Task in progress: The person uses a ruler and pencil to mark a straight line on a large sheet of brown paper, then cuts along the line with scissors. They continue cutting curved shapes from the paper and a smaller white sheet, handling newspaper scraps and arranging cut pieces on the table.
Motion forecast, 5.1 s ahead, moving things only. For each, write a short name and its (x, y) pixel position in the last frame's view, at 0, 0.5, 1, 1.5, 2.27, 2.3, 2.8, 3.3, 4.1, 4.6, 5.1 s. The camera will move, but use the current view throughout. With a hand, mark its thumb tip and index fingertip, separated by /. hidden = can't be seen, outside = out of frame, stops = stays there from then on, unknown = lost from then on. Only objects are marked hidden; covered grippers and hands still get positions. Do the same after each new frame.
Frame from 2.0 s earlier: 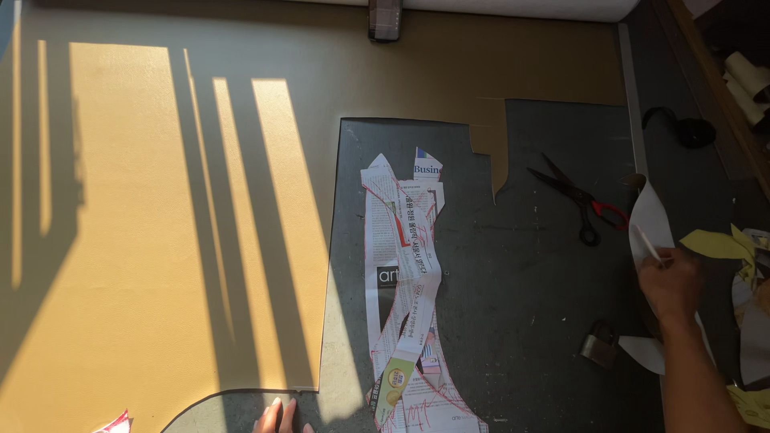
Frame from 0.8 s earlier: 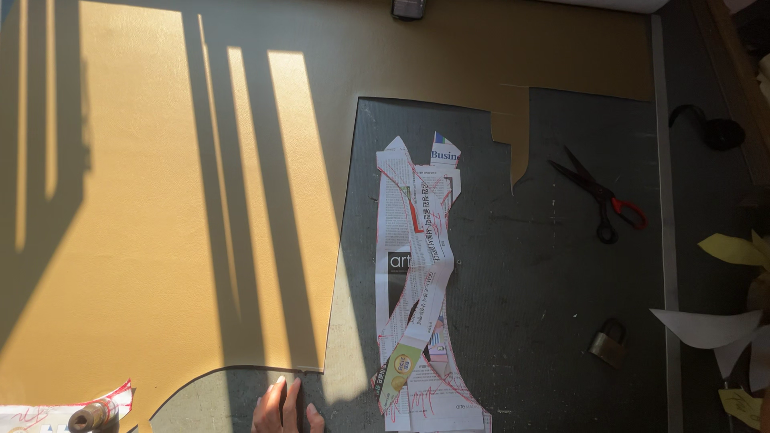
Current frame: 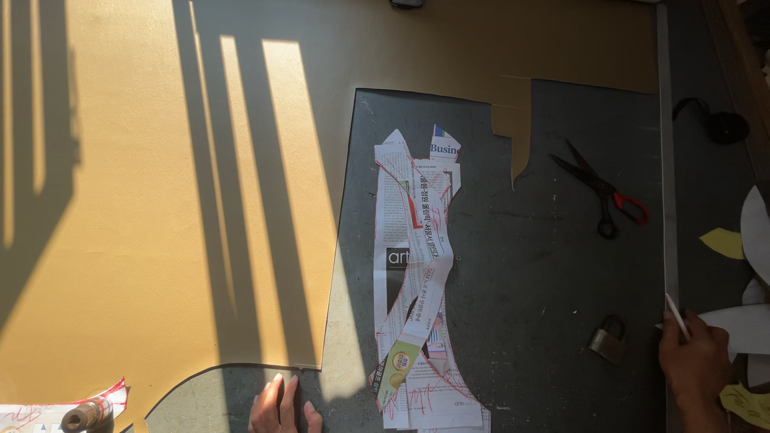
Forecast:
long metal ruler: (669, 226) (670, 227) (674, 225) (709, 219) (656, 231) (624, 233) (289, 289) (167, 318) (129, 346) stops
white pencil: (677, 316) (691, 311) (695, 306) (760, 315) (660, 431) outside outside outside outside stops
left hand: (305, 407)/(292, 380) (308, 406)/(293, 380) (309, 404)/(295, 378) (310, 404)/(296, 378) (299, 415)/(290, 379) (296, 417)/(288, 380) (59, 392)/(66, 359) (93, 392)/(108, 306) (105, 394)/(136, 310) stops
right hand: (670, 316)/(690, 320) (666, 315)/(682, 329) (676, 312)/(706, 325) (731, 319)/(725, 329) (649, 428)/(621, 429) outside outside outside outside stops

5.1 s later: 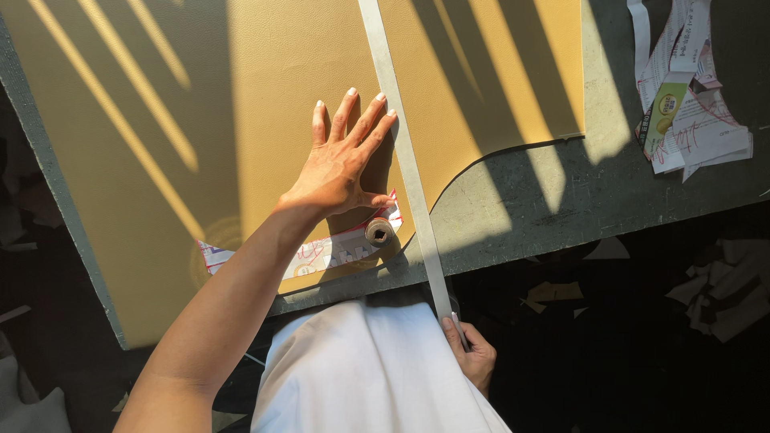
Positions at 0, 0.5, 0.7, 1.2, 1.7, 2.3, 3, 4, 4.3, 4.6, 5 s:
long metal ruler: (405, 154) (406, 154) (406, 155) (395, 111) (393, 111) (398, 131) (396, 129) (427, 241) (244, 228) (194, 220) (181, 231)
white pencil: (460, 331) (488, 271) (465, 267) (443, 276) (446, 274) (431, 248) (408, 219) (462, 428) outside outside outside
left hand: (387, 214)/(394, 113) (387, 215)/(394, 114) (383, 215)/(393, 114) (386, 210)/(392, 110) (388, 215)/(390, 114) (384, 215)/(390, 111) (386, 217)/(389, 113) (127, 213)/(112, 186) (82, 240)/(73, 216) (115, 246)/(70, 198) (177, 299)/(136, 213)
right hand: (446, 320)/(439, 335) (495, 276)/(483, 251) (439, 270)/(460, 244) (424, 273)/(442, 257) (423, 276)/(444, 257) (423, 250)/(424, 228) (401, 221)/(403, 205) (448, 402)/(433, 415) (318, 418)/(311, 422) (260, 407)/(253, 415) (251, 408)/(247, 411)

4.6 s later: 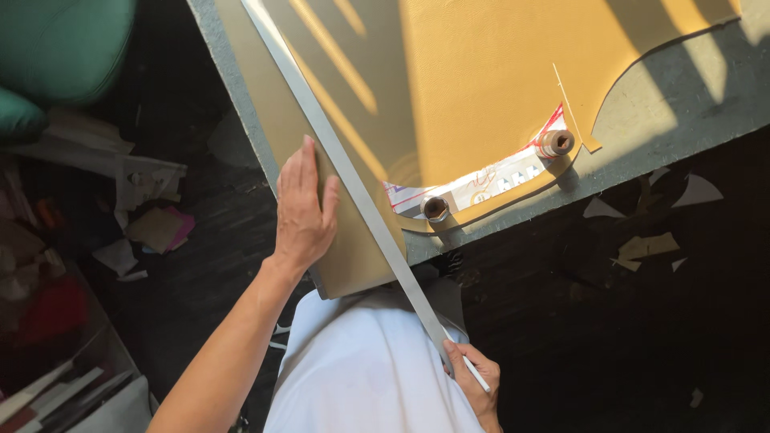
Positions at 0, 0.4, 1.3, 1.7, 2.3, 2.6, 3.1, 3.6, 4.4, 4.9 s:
long metal ruler: (351, 180) (360, 179) (362, 182) (361, 180) (360, 182) (357, 181) (361, 188) (362, 185) (427, 133) outside
white pencil: (472, 368) (457, 372) (455, 371) (455, 369) (439, 292) (400, 251) (388, 227) (444, 315) (572, 349) outside
left hand: (336, 182)/(306, 137) (379, 233)/(346, 151) (380, 235)/(348, 152) (380, 235)/(345, 151) (379, 235)/(343, 151) (378, 233)/(343, 150) (378, 233)/(344, 149) (377, 234)/(343, 150) (390, 207)/(359, 166) (588, 195)/(606, 156)
right hand: (448, 343)/(439, 354) (438, 347)/(430, 353) (435, 348)/(427, 354) (434, 348)/(427, 355) (441, 296)/(442, 271) (402, 257)/(401, 232) (389, 231)/(384, 209) (440, 309)/(434, 295) (543, 324)/(531, 320) (743, 230)/(767, 214)

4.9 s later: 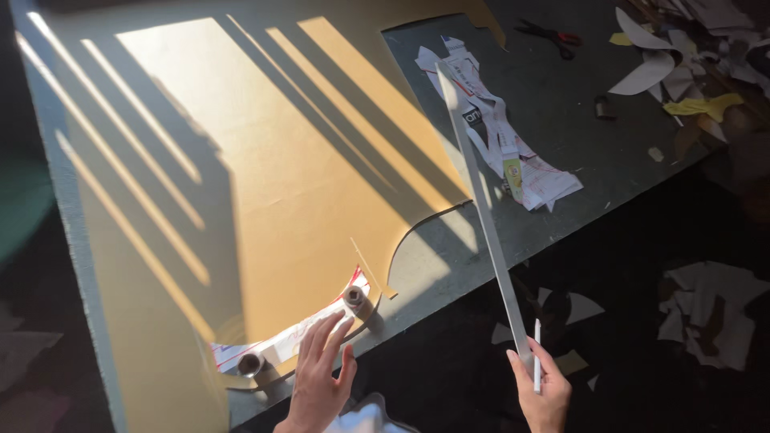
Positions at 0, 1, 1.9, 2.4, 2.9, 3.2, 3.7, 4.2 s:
long metal ruler: (486, 219) (526, 86) (520, 99) (520, 99) hidden hidden hidden hidden
white pencil: (537, 356) (599, 152) (580, 132) (580, 132) hidden hidden hidden hidden
red and black scissors: (553, 36) (553, 36) hidden hidden hidden (383, 267) (365, 373) (306, 432)
left hand: (350, 352)/(348, 320) (358, 328)/(347, 309) (360, 330)/(351, 310) (377, 288)/(357, 274) (235, 410)/(222, 400) (174, 381)/(171, 368) (252, 379)/(234, 347) (194, 400)/(184, 390)
right hand: (514, 368)/(529, 352) (585, 175)/(583, 155) unknown

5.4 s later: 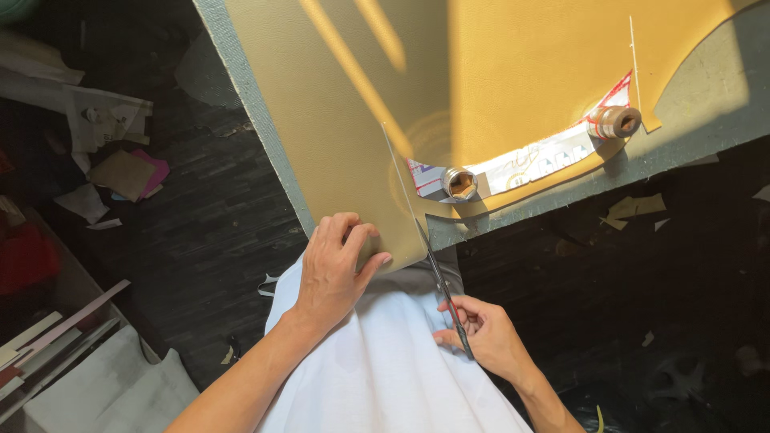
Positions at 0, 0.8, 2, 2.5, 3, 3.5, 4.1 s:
red and black scissors: (442, 283) (431, 263) (418, 227) (416, 227) (434, 276) (416, 296) (338, 214)
left hand: (385, 259)/(373, 232) (384, 258)/(370, 231) (383, 256)/(371, 228) (381, 254)/(371, 226) (400, 210)/(425, 172) (427, 196)/(473, 195) (448, 179)/(473, 183)
right hand: (435, 340)/(439, 315) (420, 325)/(428, 302) (403, 286)/(415, 268) (398, 279)/(409, 260) (414, 332)/(432, 317) (376, 322)/(388, 329) (293, 205)/(295, 197)

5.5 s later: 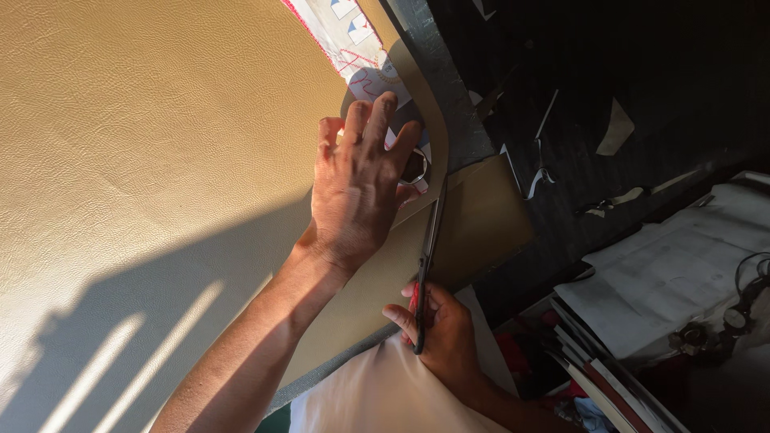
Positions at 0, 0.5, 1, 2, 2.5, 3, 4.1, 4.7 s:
red and black scissors: (426, 265) (432, 258) (439, 248) (457, 222) (464, 208) (469, 190) (464, 162) (457, 145)
left hand: (417, 196)/(412, 127) (417, 202)/(413, 125) (418, 199)/(413, 123) (422, 192)/(413, 124) (421, 189)/(408, 120) (421, 191)/(402, 107) (422, 130)/(378, 63) (389, 115)/(371, 49)
right hand: (389, 312)/(404, 298) (395, 307)/(411, 291) (406, 302)/(421, 286) (435, 285)/(444, 262) (450, 273)/(456, 250) (460, 259)/(466, 233) (458, 232)/(464, 205) (454, 213)/(458, 189)

